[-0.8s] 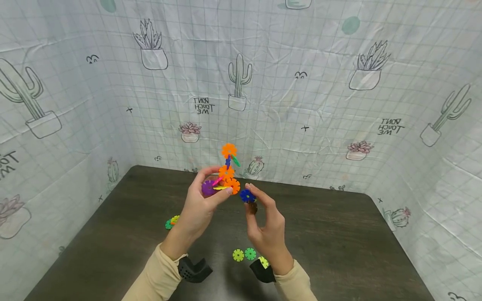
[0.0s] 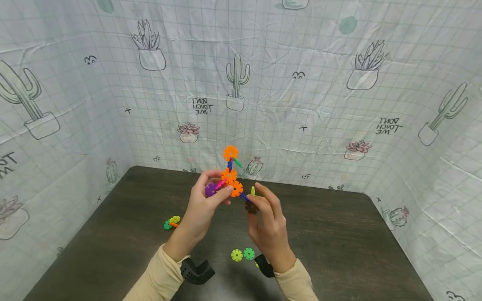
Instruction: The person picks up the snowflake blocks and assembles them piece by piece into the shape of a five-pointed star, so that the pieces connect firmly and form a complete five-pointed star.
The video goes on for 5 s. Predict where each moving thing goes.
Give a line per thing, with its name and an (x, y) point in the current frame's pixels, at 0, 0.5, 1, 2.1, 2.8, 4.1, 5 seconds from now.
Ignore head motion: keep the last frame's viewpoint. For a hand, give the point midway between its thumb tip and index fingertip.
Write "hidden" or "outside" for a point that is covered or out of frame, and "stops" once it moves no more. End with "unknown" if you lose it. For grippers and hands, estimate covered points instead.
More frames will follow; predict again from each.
purple, orange and multicolored snowflake block assembly: (229, 178) (226, 180) (226, 181) (225, 183) (222, 182) (221, 185) (231, 189)
blue, brown and yellow snowflake block cluster: (250, 201) (247, 197) (247, 200) (245, 206) (243, 209) (233, 221) (238, 225)
lime yellow snowflake block: (236, 255) (236, 255) (236, 255) (236, 255) (236, 255) (247, 207) (249, 209)
left hand: (237, 182) (235, 185) (235, 185) (238, 186) (235, 186) (230, 189) (240, 191)

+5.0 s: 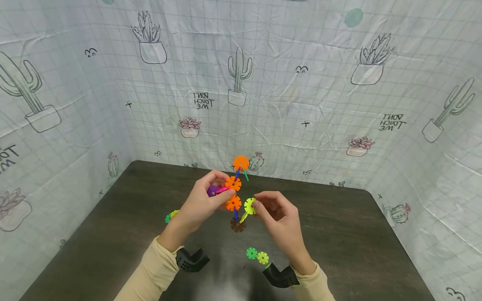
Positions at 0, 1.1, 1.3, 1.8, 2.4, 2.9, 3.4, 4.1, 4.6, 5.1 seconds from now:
blue, brown and yellow snowflake block cluster: (239, 221) (241, 222) (241, 223) (240, 222) (243, 222) (247, 218) (249, 213) stops
lime yellow snowflake block: (251, 206) (250, 202) (250, 202) (248, 201) (249, 201) (255, 199) (257, 195) (256, 196) stops
left hand: (241, 187) (240, 188) (241, 189) (240, 189) (243, 189) (242, 188) (246, 196) stops
right hand: (262, 201) (254, 213) (254, 213) (254, 212) (253, 212) (259, 208) (262, 203) (259, 204) (266, 198) (265, 193)

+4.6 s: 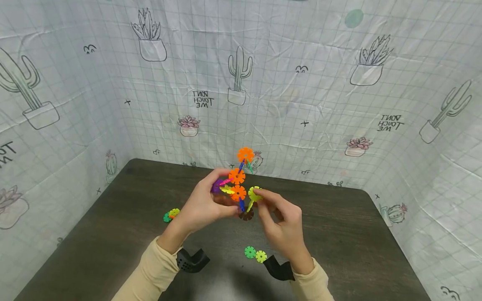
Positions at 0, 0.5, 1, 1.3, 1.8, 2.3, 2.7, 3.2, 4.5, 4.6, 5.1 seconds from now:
purple, orange and multicolored snowflake block assembly: (236, 177) (237, 177) (237, 179) (237, 179) (238, 181) (238, 180) (236, 177) (232, 177) (201, 166) (201, 166) (211, 164)
blue, brown and yellow snowflake block cluster: (246, 210) (246, 210) (245, 210) (245, 211) (245, 213) (246, 213) (244, 210) (243, 207) (212, 198) (214, 198) (220, 197)
lime yellow snowflake block: (255, 194) (254, 193) (253, 194) (253, 194) (254, 197) (255, 195) (254, 195) (253, 192) (223, 182) (224, 181) (232, 180)
green, yellow and orange snowflake block cluster: (171, 215) (171, 215) (171, 215) (171, 215) (171, 215) (171, 215) (171, 215) (171, 215) (168, 221) (168, 221) (207, 201)
left hand: (247, 192) (247, 192) (247, 193) (247, 193) (248, 195) (248, 194) (246, 192) (243, 186) (209, 176) (210, 176) (216, 174)
right hand: (265, 197) (265, 192) (263, 194) (263, 194) (263, 195) (266, 194) (266, 194) (264, 191) (175, 221) (176, 222) (211, 201)

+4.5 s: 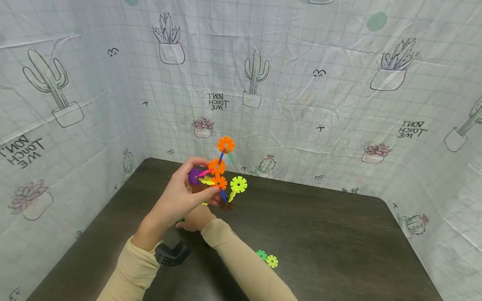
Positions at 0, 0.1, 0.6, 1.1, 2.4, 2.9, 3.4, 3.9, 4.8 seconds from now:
purple, orange and multicolored snowflake block assembly: (217, 168) (217, 168) (227, 167) (235, 166) (240, 171) (243, 174) (246, 176) (251, 174) (248, 168)
blue, brown and yellow snowflake block cluster: (227, 201) (229, 201) (235, 200) (242, 200) (245, 206) (245, 211) (246, 212) (248, 209) (239, 201)
lime yellow snowflake block: (239, 185) (239, 184) (247, 183) (255, 184) (260, 192) (260, 196) (262, 199) (264, 197) (255, 193)
green, yellow and orange snowflake block cluster: (181, 220) (181, 220) (220, 203) (290, 190) (281, 197) (283, 199) (284, 198) (285, 196) (276, 201)
left hand: (225, 179) (225, 178) (232, 177) (240, 178) (246, 183) (247, 186) (250, 186) (253, 182) (244, 172)
right hand: (188, 221) (188, 222) (224, 202) (294, 190) (294, 204) (296, 205) (296, 196) (291, 192) (283, 201)

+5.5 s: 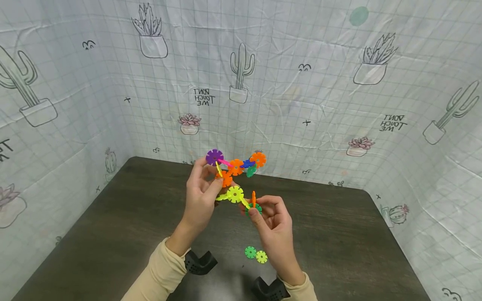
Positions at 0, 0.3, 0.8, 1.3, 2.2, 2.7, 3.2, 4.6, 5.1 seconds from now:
purple, orange and multicolored snowflake block assembly: (236, 168) (237, 169) (239, 171) (240, 175) (242, 181) (240, 176) (239, 174) (231, 171) (228, 172)
blue, brown and yellow snowflake block cluster: (220, 199) (220, 198) (223, 198) (225, 199) (225, 201) (218, 199) (218, 197) (211, 199) (208, 200)
lime yellow snowflake block: (235, 194) (234, 195) (234, 194) (234, 196) (235, 198) (232, 197) (233, 196) (226, 199) (223, 200)
green, yellow and orange snowflake block cluster: (253, 205) (253, 205) (252, 205) (252, 206) (250, 207) (247, 209) (248, 209) (241, 214) (238, 216)
left hand: (229, 168) (232, 168) (234, 168) (236, 171) (238, 173) (231, 170) (230, 169) (221, 175) (217, 175)
right hand: (261, 204) (263, 205) (261, 206) (260, 206) (260, 208) (258, 211) (254, 215) (250, 226) (257, 253)

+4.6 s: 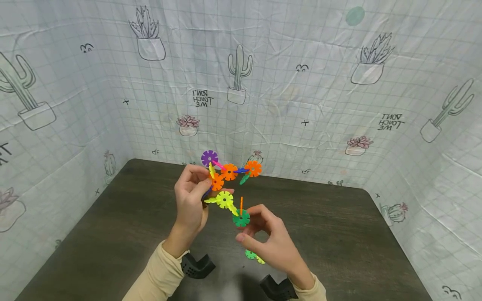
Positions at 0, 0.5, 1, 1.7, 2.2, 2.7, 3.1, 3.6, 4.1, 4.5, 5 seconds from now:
purple, orange and multicolored snowflake block assembly: (229, 172) (227, 174) (229, 173) (241, 180) (245, 185) (242, 186) (244, 188) (245, 189) (250, 192) stops
blue, brown and yellow snowflake block cluster: (209, 201) (206, 201) (205, 198) (213, 200) (216, 201) (216, 203) (216, 204) (216, 206) (216, 209) (217, 210) (220, 208)
lime yellow snowflake block: (224, 200) (221, 201) (220, 200) (227, 203) (230, 205) (227, 208) (227, 210) (227, 213) (226, 216) (227, 216) (230, 214)
green, yellow and orange snowflake block cluster: (240, 215) (237, 217) (235, 219) (238, 223) (240, 224) (235, 229) (234, 230) (232, 235) (230, 238) (230, 237) (235, 236)
light green snowflake block: (250, 254) (250, 252) (250, 250) (277, 203) (267, 200) (264, 201) (256, 207) (262, 204) (267, 204) (268, 203) (257, 208)
left hand: (219, 176) (216, 176) (216, 175) (229, 176) (234, 178) (235, 177) (237, 178) (239, 171) (241, 175) stops
right hand: (249, 226) (257, 252) (257, 249) (286, 202) (275, 198) (272, 200) (267, 208) (271, 205) (276, 204) (276, 204) (268, 210)

